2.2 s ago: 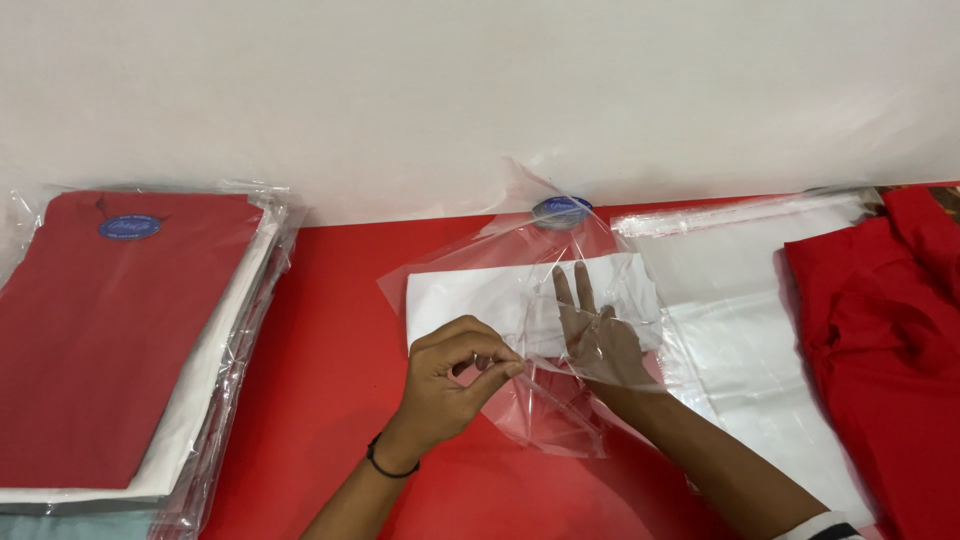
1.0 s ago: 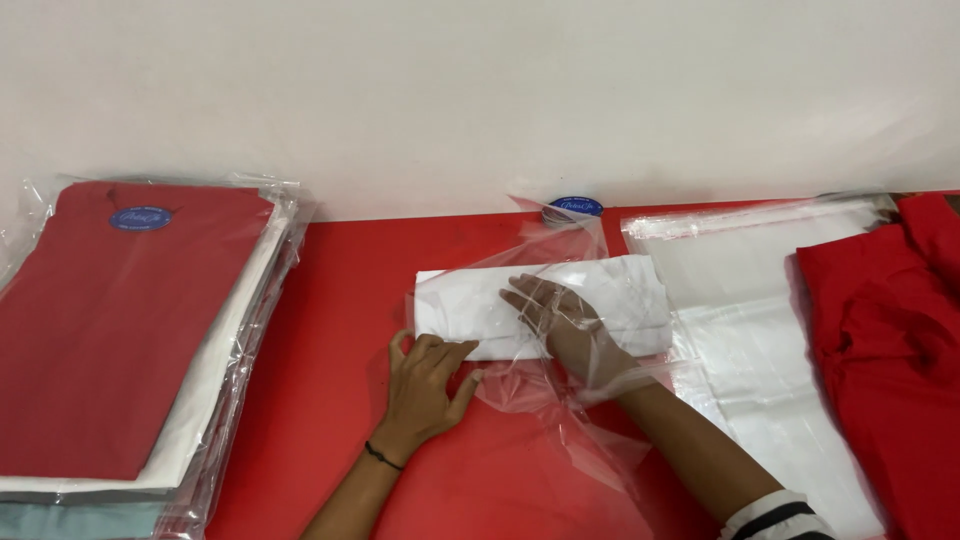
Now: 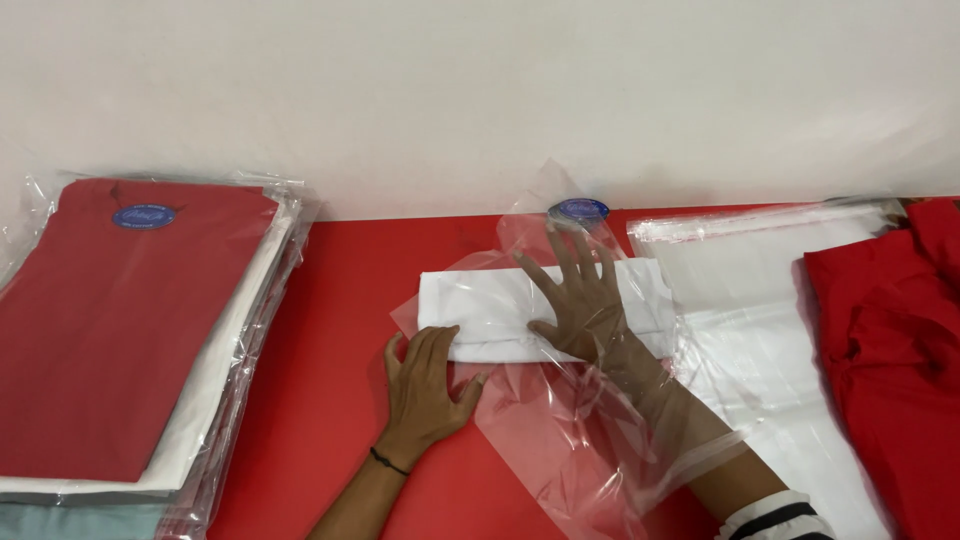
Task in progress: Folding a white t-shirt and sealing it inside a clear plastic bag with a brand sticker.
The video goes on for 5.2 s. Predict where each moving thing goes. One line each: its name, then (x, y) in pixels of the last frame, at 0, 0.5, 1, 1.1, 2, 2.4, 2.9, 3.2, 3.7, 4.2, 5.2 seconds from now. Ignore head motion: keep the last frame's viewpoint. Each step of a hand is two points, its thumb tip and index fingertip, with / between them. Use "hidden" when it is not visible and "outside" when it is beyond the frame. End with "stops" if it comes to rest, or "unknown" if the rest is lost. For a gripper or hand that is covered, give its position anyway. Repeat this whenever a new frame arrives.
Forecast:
clear plastic bag: (558, 368) (573, 376) (533, 360) (499, 353) (474, 361) (471, 375) (483, 387) (481, 391) (483, 393) (484, 390) (501, 390)
left hand: (484, 375)/(458, 330) (469, 358)/(452, 324) (399, 332)/(403, 311) (370, 324)/(372, 309) (435, 331)/(441, 315) (460, 276)/(466, 246) (486, 258)/(489, 249) (488, 256)/(488, 259) (522, 269)/(532, 258) (543, 259)/(552, 255) (517, 261)/(517, 266)
right hand: (517, 325)/(517, 253) (511, 368)/(506, 274) (508, 396)/(493, 320) (516, 397)/(507, 328) (536, 340)/(531, 304) (531, 386)/(497, 328) (534, 394)/(518, 312) (528, 390)/(520, 306) (519, 395)/(502, 322) (524, 400)/(506, 338) (529, 380)/(534, 308)

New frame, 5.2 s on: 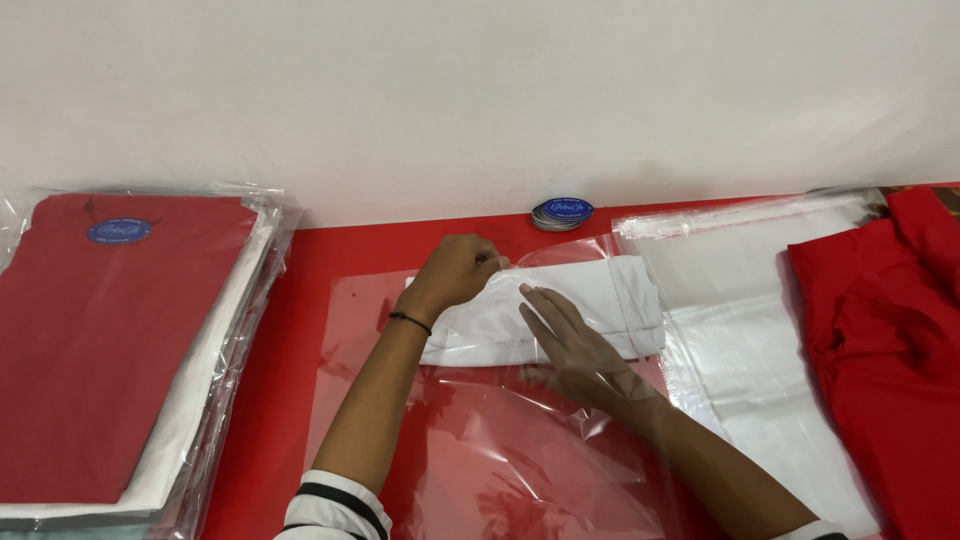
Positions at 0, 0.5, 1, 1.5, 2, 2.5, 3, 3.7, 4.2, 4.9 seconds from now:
clear plastic bag: (487, 393) (495, 383) (501, 385) (498, 397) (492, 394) (487, 391) (479, 395) (472, 377) (448, 384) (442, 381)
left hand: (501, 263)/(501, 268) (504, 255)/(507, 258) (507, 250)/(519, 248) (497, 270)/(509, 254) (494, 270)/(496, 259) (474, 265)/(475, 272) (464, 260)/(464, 261) (460, 358)/(463, 322) (429, 349)/(430, 311) (429, 334)/(436, 318)
right hand: (516, 382)/(518, 309) (518, 349)/(529, 288) (528, 328)/(537, 272) (527, 327)/(530, 281) (515, 330)/(532, 283) (517, 327)/(522, 275) (512, 333)/(517, 278) (499, 357)/(509, 290) (493, 371)/(478, 315) (523, 339)/(512, 324)

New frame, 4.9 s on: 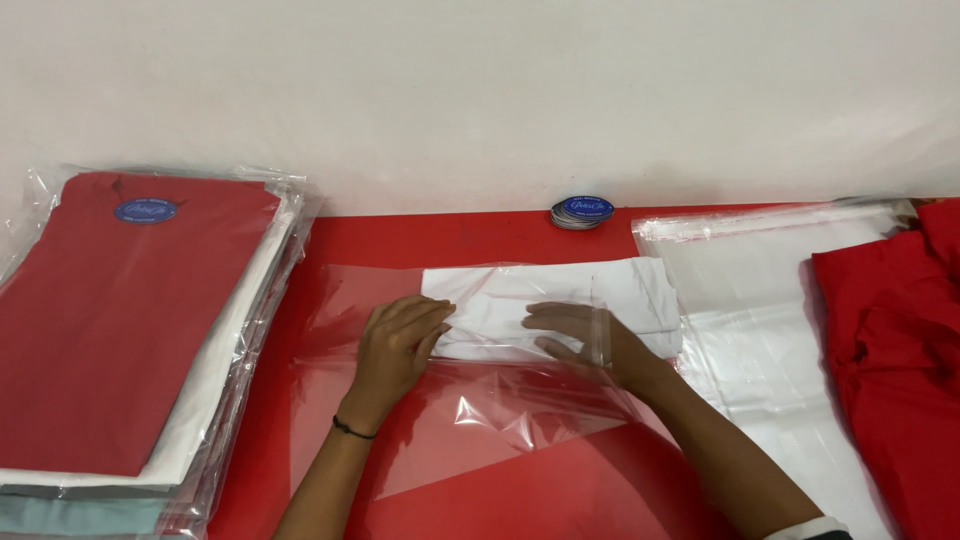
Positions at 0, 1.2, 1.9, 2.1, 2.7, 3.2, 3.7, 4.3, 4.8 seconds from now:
folded white t-shirt: (549, 310) (695, 389) (721, 401) (720, 401) (701, 428) (666, 416) (647, 424) (624, 415) (594, 423)
clear plastic bag: (458, 375) (427, 375) (423, 375) (426, 373) (421, 375) (424, 370) (445, 368) (445, 350) (492, 367)
left hand: (447, 327)/(454, 312) (412, 329)/(420, 307) (415, 322)/(417, 301) (419, 324)/(419, 302) (421, 326)/(420, 302) (427, 328)/(427, 303) (442, 324)/(448, 299) (451, 362)/(407, 319) (488, 404)/(444, 331)
right hand: (540, 336)/(530, 321) (742, 381)/(755, 375) (618, 337)/(636, 299) (619, 344)/(621, 318) (597, 386)/(563, 352) (565, 361)/(545, 350) (551, 373)/(533, 357) (557, 323)/(544, 297) (521, 334)/(510, 317)

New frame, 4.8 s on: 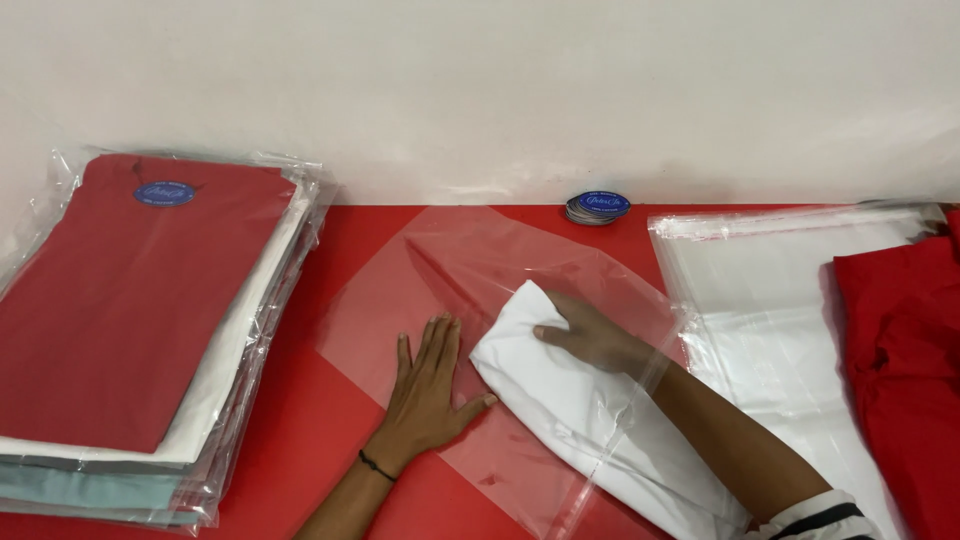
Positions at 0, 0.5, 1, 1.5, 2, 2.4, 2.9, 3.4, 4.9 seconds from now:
folded white t-shirt: (603, 420) (591, 416) (596, 410) (579, 406) (553, 393) (567, 390) (565, 390) (564, 393) (523, 376)
clear plastic bag: (502, 360) (511, 357) (539, 361) (522, 358) (520, 354) (542, 346) (540, 344) (538, 340) (536, 353)
left hand: (497, 397)/(456, 322) (502, 398)/(459, 316) (491, 403)/(445, 332) (478, 406)/(412, 331) (473, 414)/(402, 328) (471, 404)/(433, 336) (447, 344)/(444, 344) (443, 312)/(443, 324) (427, 314)/(424, 326)
right hand: (533, 328)/(523, 311) (529, 317)/(527, 290) (541, 311)/(536, 284) (519, 305)/(517, 282) (484, 301)/(482, 288) (515, 285)/(521, 268) (509, 305)/(529, 271) (511, 304)/(526, 265) (474, 282)/(492, 258)

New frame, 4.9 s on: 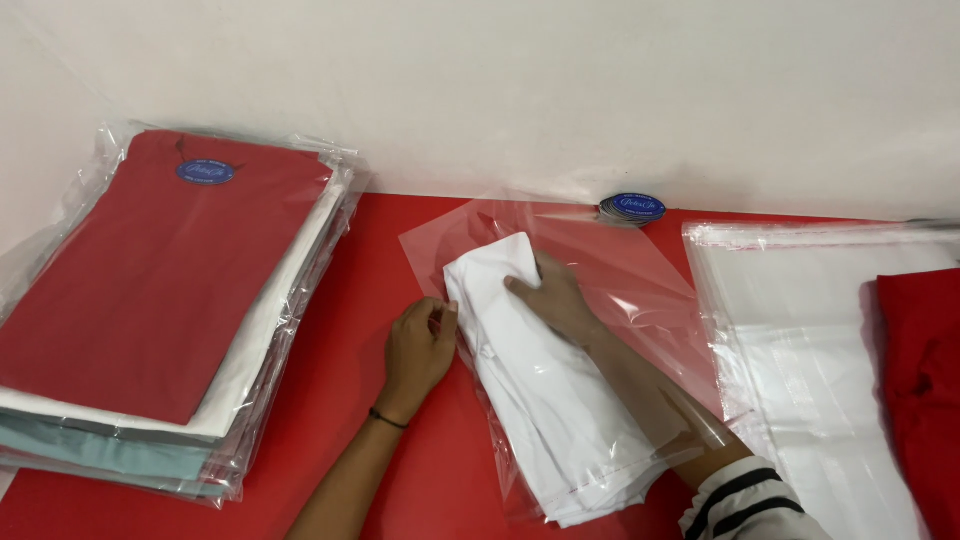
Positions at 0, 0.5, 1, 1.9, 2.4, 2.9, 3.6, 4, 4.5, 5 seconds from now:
folded white t-shirt: (546, 375) (557, 388) (550, 386) (538, 376) (526, 359) (528, 358) (517, 343) (514, 342) (515, 339) (508, 337)
left hand: (455, 306)/(450, 319) (460, 278)/(458, 288) (440, 327)/(428, 312) (450, 344)/(448, 351) stops
right hand: (502, 278)/(521, 254) (507, 287)/(532, 263) (547, 294)/(527, 280) (494, 270)/(499, 260) (480, 258)/(499, 235) (498, 269)/(511, 230) (484, 269)/(474, 237) (469, 273)/(466, 257) (452, 277)/(447, 263) (439, 280)/(419, 252)

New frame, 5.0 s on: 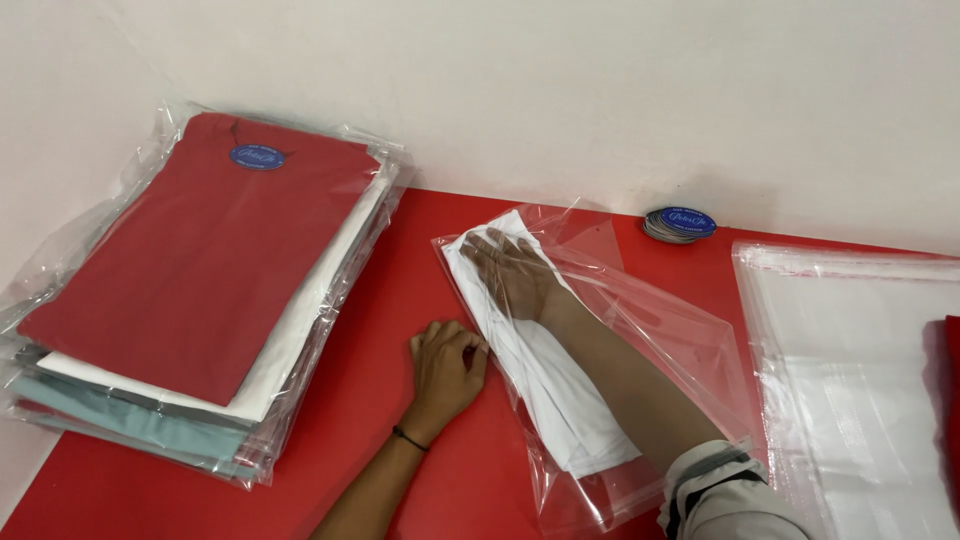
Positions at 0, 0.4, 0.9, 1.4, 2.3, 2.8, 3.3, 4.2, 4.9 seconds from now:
folded white t-shirt: (543, 345) (543, 342) (554, 336) (555, 340) (558, 343) (577, 344) (576, 348) (587, 342) (580, 361)
left hand: (483, 347)/(479, 355) (483, 344)/(480, 353) (483, 345)/(480, 353) (484, 343)/(480, 353) (491, 346)/(494, 335) (506, 351)/(506, 339) (514, 369)/(509, 369) (490, 354)/(498, 342) (477, 332)/(470, 310)
right hand: (479, 282)/(460, 251) (493, 304)/(489, 260) (556, 456)/(547, 378) (596, 420)/(577, 386) (625, 365)/(610, 340) (671, 344)/(681, 314) (659, 327)/(660, 300) (539, 319)/(520, 289) (516, 316)/(521, 271)

